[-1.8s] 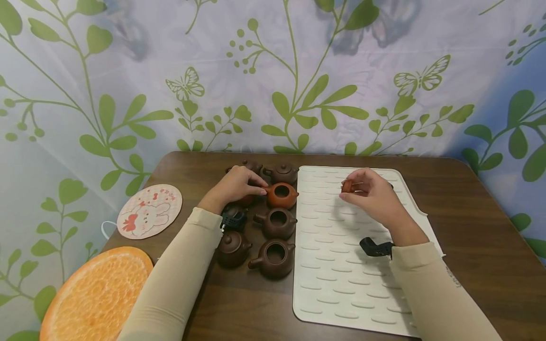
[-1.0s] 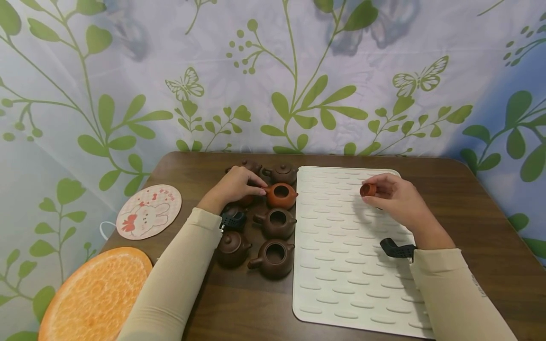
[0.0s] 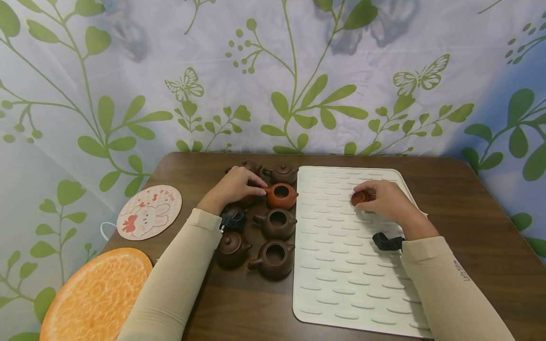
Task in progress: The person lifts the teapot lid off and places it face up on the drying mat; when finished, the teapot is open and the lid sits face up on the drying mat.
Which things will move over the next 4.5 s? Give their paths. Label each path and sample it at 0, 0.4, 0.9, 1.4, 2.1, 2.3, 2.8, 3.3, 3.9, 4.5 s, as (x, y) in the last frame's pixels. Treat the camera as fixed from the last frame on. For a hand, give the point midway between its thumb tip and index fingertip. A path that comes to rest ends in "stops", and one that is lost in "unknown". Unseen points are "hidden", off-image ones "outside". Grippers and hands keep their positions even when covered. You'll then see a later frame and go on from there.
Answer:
left hand: (270, 191) (270, 191) (270, 191) (270, 191) (269, 186) (268, 180) (273, 164) (269, 167) stops
right hand: (359, 199) (359, 198) (359, 192) (351, 186) (330, 182) (323, 180) (312, 180) (303, 173) (287, 166) (285, 166)

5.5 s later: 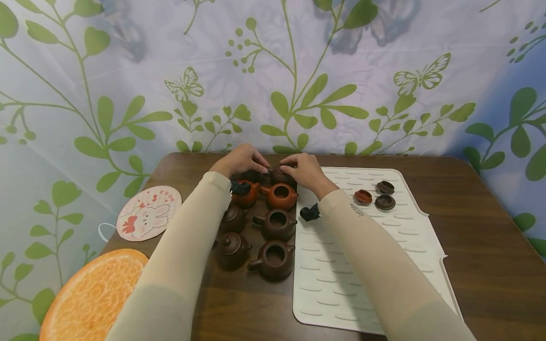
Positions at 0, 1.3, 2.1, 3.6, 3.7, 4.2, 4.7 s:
dark brown clay teapot lid: (282, 170) (283, 168) (300, 166) (349, 170) (354, 173) (370, 192) (371, 209)
right hand: (284, 165) (287, 162) (305, 161) (350, 169) (356, 172) (372, 192) (374, 212)

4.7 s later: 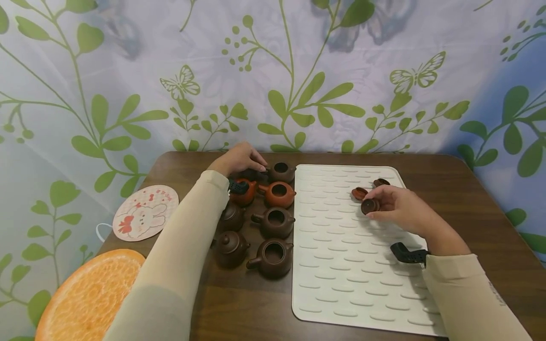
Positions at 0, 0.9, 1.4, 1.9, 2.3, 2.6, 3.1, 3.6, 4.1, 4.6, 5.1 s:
dark brown clay teapot lid: (369, 207) (375, 218) stops
left hand: (269, 168) (269, 169) (269, 168) (269, 168) (269, 161) (270, 158) (270, 164) (252, 188) (224, 223) (216, 237) (216, 240)
right hand: (372, 209) (377, 221) (378, 217) (375, 212) (373, 209) (372, 207) (356, 200) (301, 200) (250, 221) (230, 238) (223, 241)

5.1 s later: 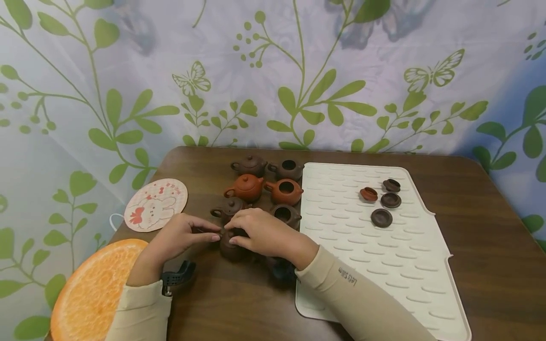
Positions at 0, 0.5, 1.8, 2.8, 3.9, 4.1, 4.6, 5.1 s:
dark brown clay teapot lid: (231, 237) (231, 236) (230, 236) (245, 209) (358, 176) (371, 177) (384, 174) (382, 170)
right hand: (230, 237) (229, 237) (230, 236) (247, 204) (359, 175) (371, 173) (383, 171) (382, 167)

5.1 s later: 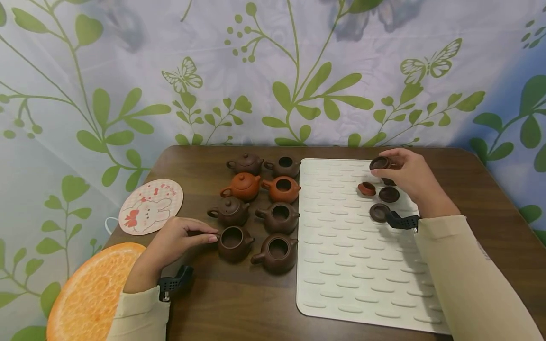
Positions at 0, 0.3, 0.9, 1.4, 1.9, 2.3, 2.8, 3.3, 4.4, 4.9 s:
dark brown clay teapot lid: (380, 165) (373, 164) (370, 172) stops
left hand: (221, 238) (221, 238) (221, 238) (220, 239) (220, 239) (220, 239) (221, 239) (220, 238) (216, 211) (216, 210)
right hand: (379, 162) (374, 162) (371, 170) (374, 170) (378, 160) (372, 158) (345, 161) (294, 172) (235, 203) (226, 204)

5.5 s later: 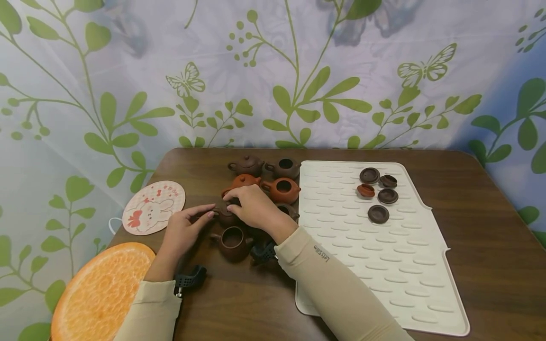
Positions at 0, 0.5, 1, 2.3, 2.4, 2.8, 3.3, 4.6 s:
dark brown clay teapot lid: (229, 206) (228, 205) (228, 202) (266, 179) (271, 179) (312, 176) (372, 182) (400, 222)
right hand: (228, 204) (228, 205) (226, 202) (271, 174) (278, 174) (315, 178) (371, 182) (404, 226)

